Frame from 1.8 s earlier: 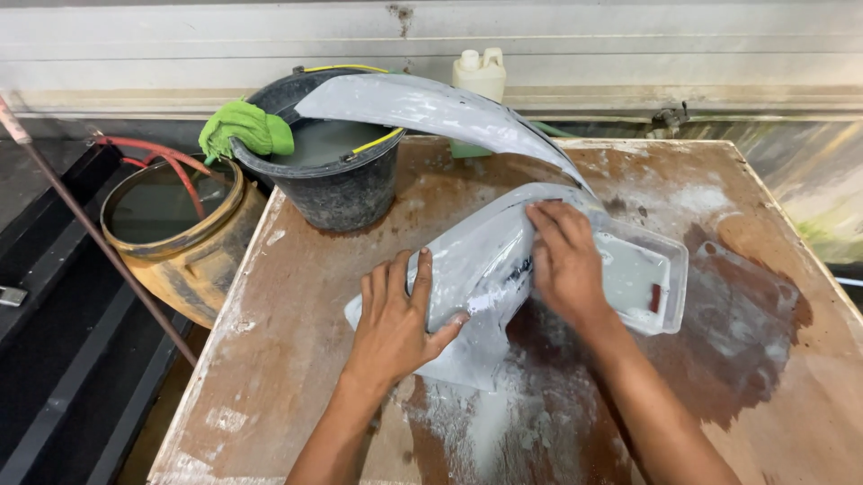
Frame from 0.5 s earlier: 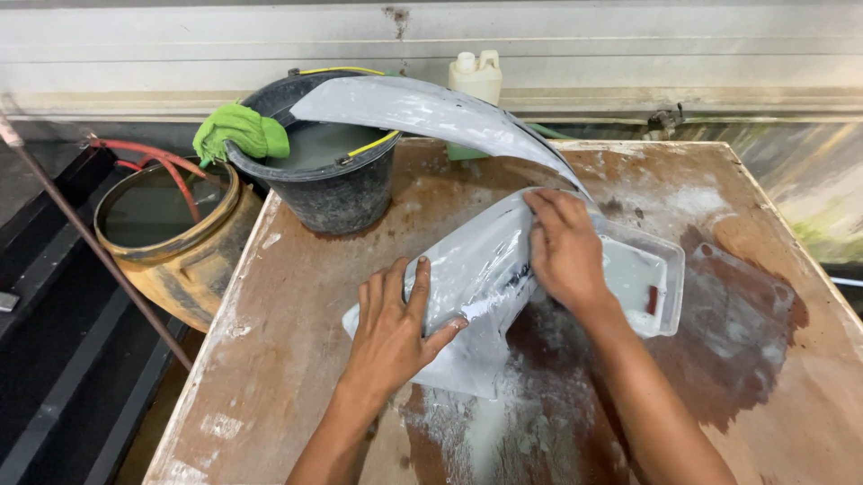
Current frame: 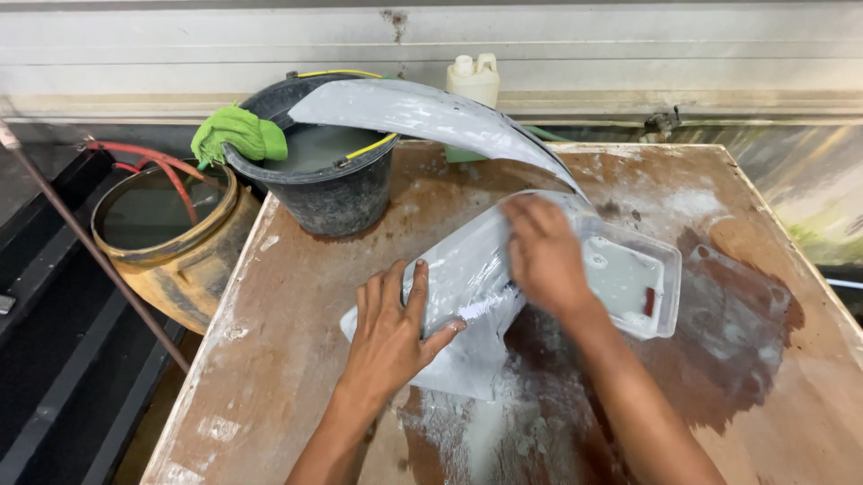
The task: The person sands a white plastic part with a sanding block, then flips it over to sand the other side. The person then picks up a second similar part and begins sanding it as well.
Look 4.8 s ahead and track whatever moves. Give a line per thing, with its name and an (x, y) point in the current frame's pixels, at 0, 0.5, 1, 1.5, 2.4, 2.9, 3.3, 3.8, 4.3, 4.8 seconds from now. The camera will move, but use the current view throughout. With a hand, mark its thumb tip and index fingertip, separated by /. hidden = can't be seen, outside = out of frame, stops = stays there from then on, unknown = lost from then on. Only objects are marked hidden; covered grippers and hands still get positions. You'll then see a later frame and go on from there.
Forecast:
small dark red sanding block: (474, 229) (504, 205) hidden hidden (468, 232) (488, 225) (503, 219) (481, 246) (536, 211) (544, 208)
right hand: (516, 232)/(501, 208) (507, 236)/(489, 212) (535, 219)/(522, 193) (539, 214)/(525, 189) (466, 270)/(444, 247) (546, 222)/(535, 196) (503, 250)/(484, 223) (468, 302)/(455, 263) (507, 262)/(508, 217) (526, 253)/(519, 213)

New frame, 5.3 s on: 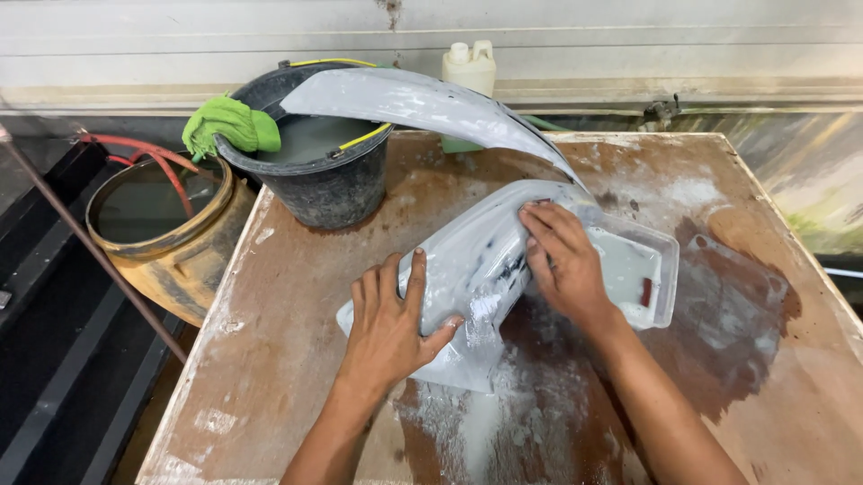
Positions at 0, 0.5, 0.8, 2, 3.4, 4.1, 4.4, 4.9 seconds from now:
small dark red sanding block: (542, 203) (538, 204) (486, 257) hidden (457, 230) (493, 205) hidden hidden
left hand: (458, 318)/(421, 251) (457, 317)/(427, 252) (453, 311)/(426, 253) stops
right hand: (528, 240)/(518, 212) (529, 241)/(516, 212) (473, 320)/(466, 272) (498, 261)/(495, 211) (438, 297)/(433, 246) (483, 249)/(481, 214) (470, 257)/(473, 213) (502, 234)/(507, 198)

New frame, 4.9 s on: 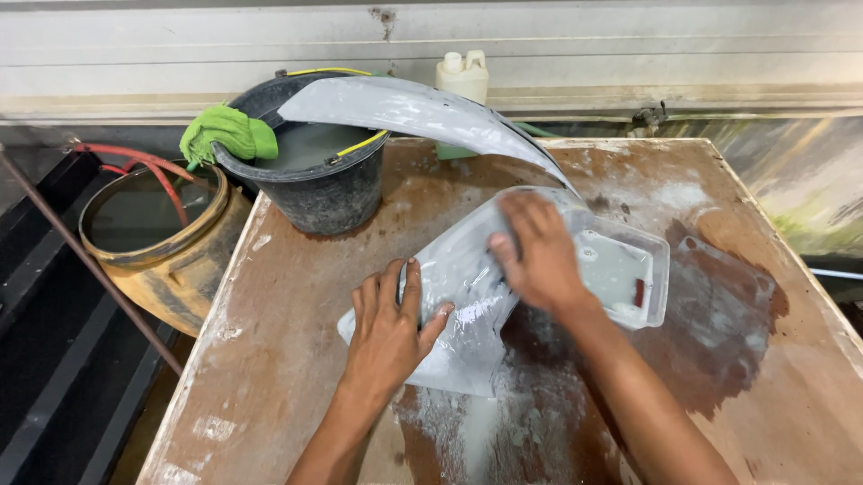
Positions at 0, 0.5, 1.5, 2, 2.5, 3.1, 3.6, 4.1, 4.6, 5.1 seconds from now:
small dark red sanding block: hidden hidden hidden hidden (539, 202) (514, 230) (502, 243) hidden hidden hidden
right hand: (496, 237)/(501, 201) (524, 221)/(531, 191) (526, 231)/(529, 197) (519, 241)/(518, 205) (515, 242)/(520, 205) (484, 281)/(486, 235) (485, 291)/(477, 251) (492, 295)/(479, 270) (498, 296)/(485, 272) (496, 295)/(478, 263)

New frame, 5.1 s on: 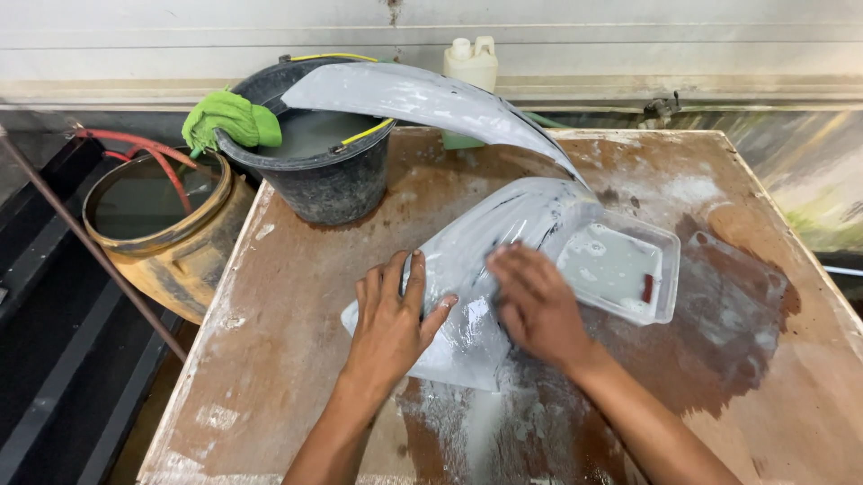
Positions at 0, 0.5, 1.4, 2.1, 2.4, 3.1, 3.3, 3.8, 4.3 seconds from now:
small dark red sanding block: hidden (507, 252) (507, 218) (478, 227) (469, 232) (503, 205) (513, 200) (519, 208) (503, 221)
left hand: (453, 300)/(421, 255) (453, 300)/(421, 256) (455, 303)/(420, 256) (466, 323)/(422, 258) stops
right hand: (501, 290)/(482, 258) (503, 294)/(483, 264) (505, 255)/(486, 230) (480, 267)/(462, 253) (478, 268)/(456, 248) (496, 244)/(484, 226) (502, 238)/(485, 209) (513, 248)/(491, 226) (498, 267)/(482, 252)

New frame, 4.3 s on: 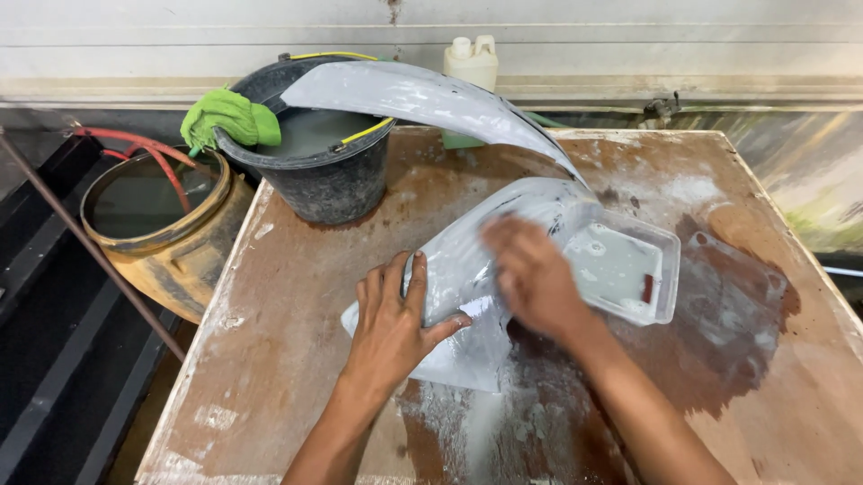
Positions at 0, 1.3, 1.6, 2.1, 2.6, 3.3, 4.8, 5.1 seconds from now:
small dark red sanding block: (503, 220) (548, 205) (545, 210) (538, 218) (542, 192) (476, 225) (460, 221) (480, 206)
right hand: (499, 266)/(482, 250) (541, 242)/(523, 211) (527, 271)/(501, 246) (539, 257)/(518, 230) (538, 229)/(519, 199) (476, 275)/(450, 247) (462, 256)/(440, 237) (481, 238)/(462, 223)

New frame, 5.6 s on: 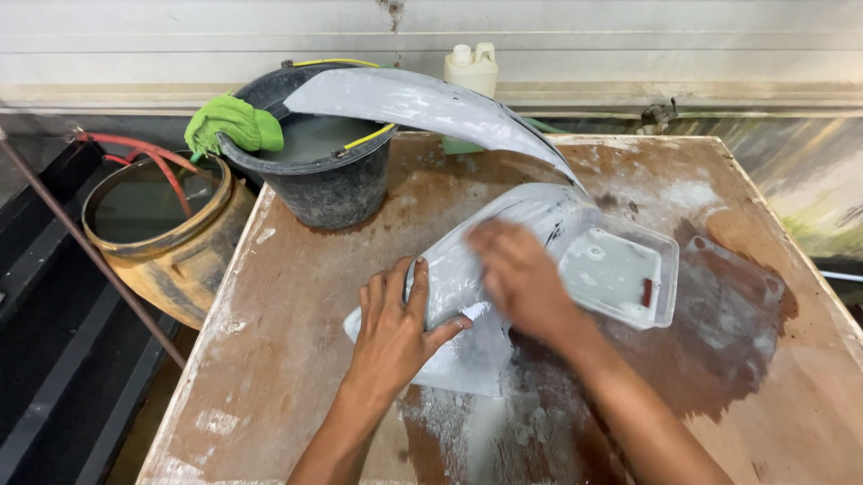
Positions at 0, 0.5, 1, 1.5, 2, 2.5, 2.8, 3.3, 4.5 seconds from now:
small dark red sanding block: (477, 228) (471, 245) (470, 243) (467, 244) (475, 241) (481, 236) (485, 234) (473, 241) (494, 225)
right hand: (485, 263)/(466, 246) (479, 289)/(448, 265) (472, 284)/(448, 263) (472, 287)/(446, 263) (477, 282)/(458, 262) (486, 273)/(467, 261) (490, 273)/(464, 256) (475, 283)/(460, 270) (488, 265)/(473, 234)

